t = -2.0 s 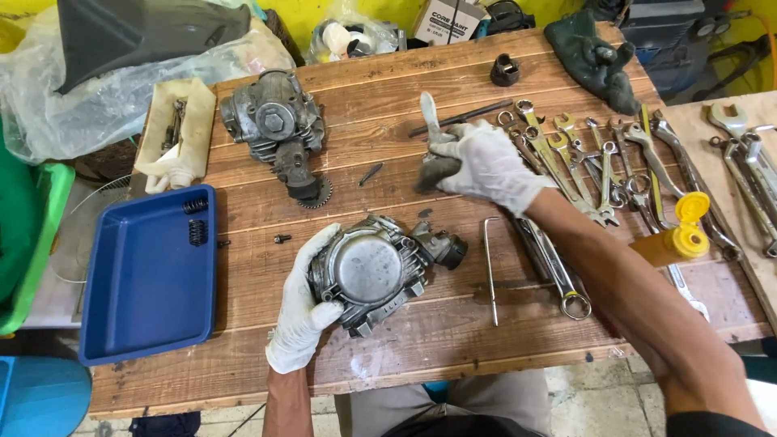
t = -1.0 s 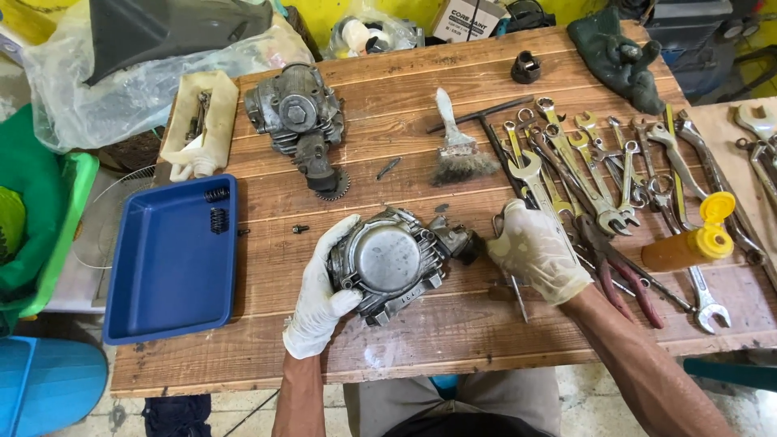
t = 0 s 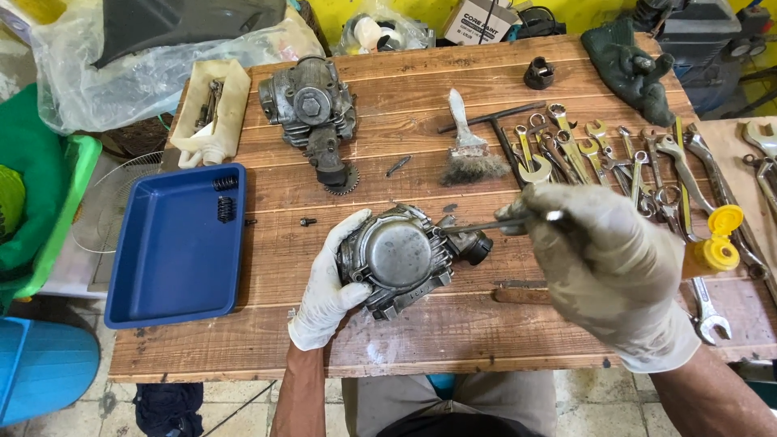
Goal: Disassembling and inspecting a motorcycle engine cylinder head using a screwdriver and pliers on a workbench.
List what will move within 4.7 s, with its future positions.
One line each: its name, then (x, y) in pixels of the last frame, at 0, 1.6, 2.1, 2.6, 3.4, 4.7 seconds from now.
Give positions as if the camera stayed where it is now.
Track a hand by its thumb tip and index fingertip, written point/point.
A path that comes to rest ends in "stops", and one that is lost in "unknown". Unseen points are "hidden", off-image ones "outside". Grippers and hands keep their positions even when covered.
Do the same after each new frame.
gray cylinder head with round cover: (402, 257) (397, 254) (397, 253) (396, 258) (396, 262) (406, 283)
long L-shaped hex key: hidden hidden (467, 250) (469, 251) (403, 261) (510, 348)
left hand: (366, 288)/(364, 214) (365, 283)/(361, 211) (369, 289)/(361, 206) (371, 295)/(360, 211) (370, 291)/(360, 218) (392, 349)/(375, 255)
right hand: (537, 219)/(540, 193) (537, 259)/(506, 210) unknown

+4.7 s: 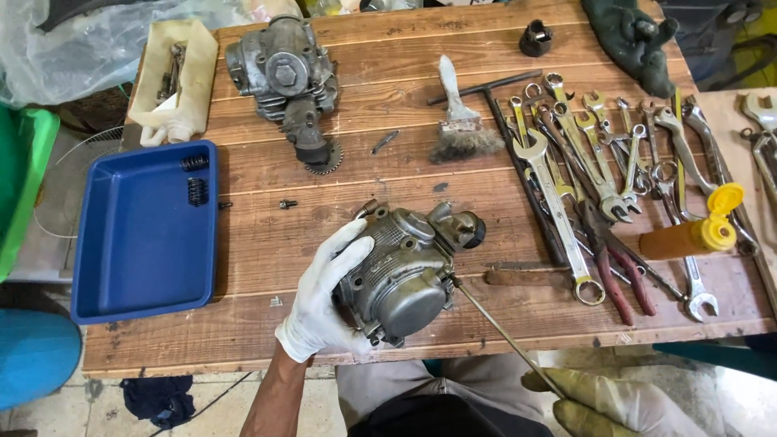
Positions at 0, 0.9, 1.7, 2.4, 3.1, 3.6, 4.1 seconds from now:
long L-shaped hex key: (510, 340) (484, 347) (492, 338) (487, 341) (497, 359) (504, 359) (494, 353)
left hand: (384, 342)/(364, 243) (384, 346)/(385, 261) (391, 325)/(384, 262) (401, 382)/(398, 355) (488, 327)/(496, 321) stops
right hand: (558, 408)/(524, 382) (530, 409)/(500, 386) (523, 393)/(514, 356) (532, 410)/(518, 377) (566, 384)/(513, 390) (563, 396)/(527, 418) (526, 419)/(530, 388)

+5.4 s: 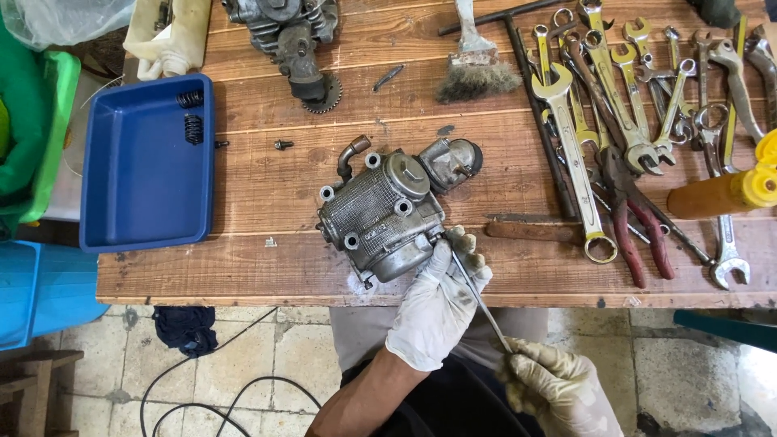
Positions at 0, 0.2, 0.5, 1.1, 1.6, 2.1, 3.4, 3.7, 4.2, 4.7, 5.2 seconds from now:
gray cylinder head with round cover: (384, 215) (384, 215) (384, 215) (384, 215) (384, 215) (386, 220) (377, 170) stops
long L-shaped hex key: (477, 297) (484, 296) (492, 302) (506, 341) (564, 269) (591, 218) (479, 172) stops
red-handled pliers: (629, 208) (629, 208) (629, 208) (629, 208) (629, 208) (629, 208) (629, 208) (629, 208) (629, 208) (629, 208) (618, 191)
small dark bolt: (439, 235) (442, 234) hidden hidden hidden (341, 283) (321, 221) stops
left hand: (442, 245)/(457, 237) (442, 244)/(464, 234) (460, 250)/(484, 244) (478, 272)/(495, 261) (318, 331)/(339, 341) (413, 277)/(353, 274) (392, 235)/(337, 213) (388, 234)/(337, 212) (359, 220)/(332, 215) (366, 222)/(331, 217) (369, 225)/(332, 217)
right hand: (518, 365)/(508, 344) (517, 367)/(518, 341) (527, 374)/(515, 356) (543, 399)/(529, 401) (534, 324)/(531, 304) (524, 232)/(528, 219) (491, 175)/(507, 182) (537, 165)/(550, 169) (619, 190)/(611, 175) (647, 142)/(642, 138) (607, 202)/(643, 206)

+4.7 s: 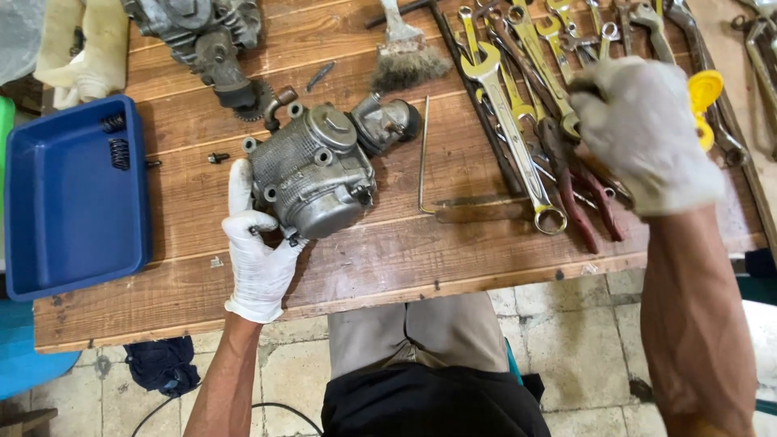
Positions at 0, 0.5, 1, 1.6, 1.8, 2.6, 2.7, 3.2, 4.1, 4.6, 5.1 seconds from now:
red-handled pliers: (573, 180) (561, 159) (576, 156) (431, 143) (419, 142) (410, 144) (419, 148) (483, 122) (466, 134) stops
small dark bolt: (254, 231) (253, 230) (251, 231) (249, 204) (249, 205) (248, 202) (250, 205) (204, 262) (280, 277) (278, 271) (292, 275)
left hand: (308, 223)/(268, 222) (311, 225)/(269, 221) (342, 251)/(266, 221) (336, 220)/(266, 198) (338, 219)/(267, 199) (334, 221)/(266, 198) (335, 220)/(266, 198) (226, 267)/(233, 259) (277, 281)/(288, 262) (276, 276)/(285, 260) (286, 270)/(297, 259)
right hand: (575, 103)/(571, 100) (552, 171)/(586, 170) (562, 164)/(576, 161) (397, 134)/(397, 121) (387, 130)/(366, 152) (380, 132)/(404, 129) (401, 127)/(423, 110) (457, 95)/(464, 93) (359, 268)/(353, 248) (500, 221)/(496, 203) (416, 210)/(430, 199)

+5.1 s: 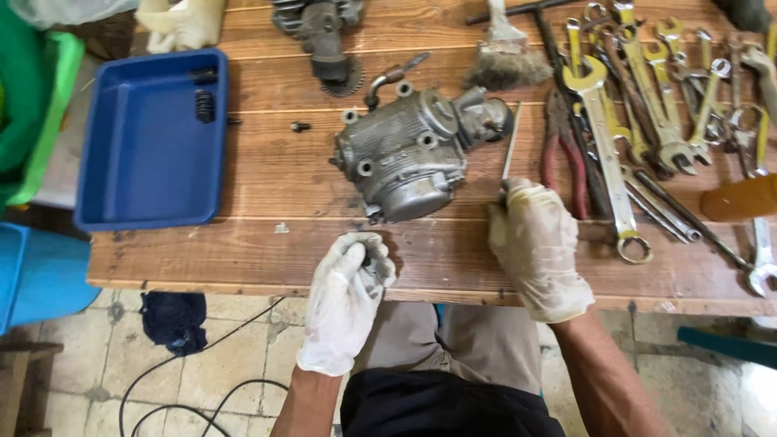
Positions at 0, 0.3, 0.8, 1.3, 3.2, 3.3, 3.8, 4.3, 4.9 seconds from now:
long L-shaped hex key: (510, 152) (504, 173) (468, 275) (404, 279) (400, 293) (396, 293) (406, 287) (399, 293) (403, 295)
small dark bolt: (365, 255) (367, 242) (368, 221) (371, 220) stops
left hand: (360, 249)/(372, 240) (362, 234)/(366, 242) (361, 222)/(352, 250) (366, 225)/(355, 251) (384, 240)/(391, 240) (384, 240)/(392, 241) (391, 240)/(391, 244) (387, 233)/(389, 244) (386, 231)/(386, 241)
right hand: (492, 213)/(509, 205) (512, 209)/(511, 204) (493, 339)/(490, 318) (442, 343)/(439, 320) (412, 374)/(431, 320) (424, 358)/(428, 326) (438, 341)/(425, 334) (434, 359)/(425, 342) (431, 355)/(437, 316)

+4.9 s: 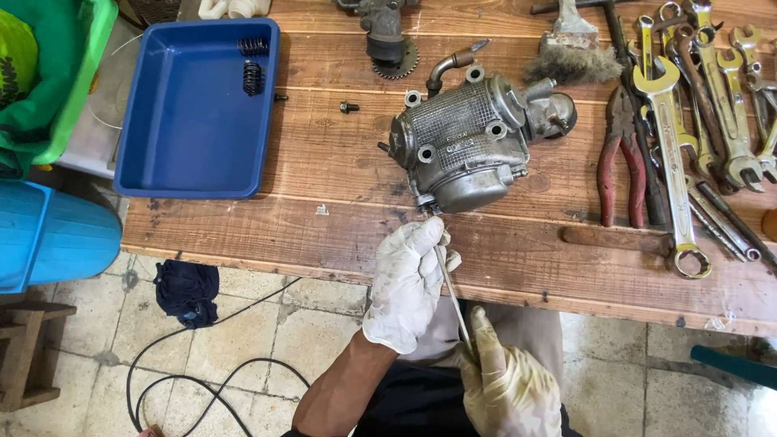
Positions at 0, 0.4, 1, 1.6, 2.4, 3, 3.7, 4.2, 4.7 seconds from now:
long L-shaped hex key: (452, 289) (448, 281) (452, 291) (452, 282) (441, 276) (450, 283) stops
left hand: (434, 222)/(433, 232) (435, 223)/(432, 232) (436, 220)/(436, 236) (418, 346)/(453, 359) (434, 264)/(452, 278) (449, 255)/(461, 274) (451, 251)/(461, 273) (452, 249)/(460, 272) (449, 249)/(439, 286)
right hand: (467, 352)/(481, 313) (468, 345)/(466, 308) (474, 363)/(481, 332) (480, 355)/(472, 318) (458, 343)/(441, 335) (473, 350)/(472, 368) (472, 362)/(481, 345) (467, 363)/(491, 328) (477, 348)/(443, 335)

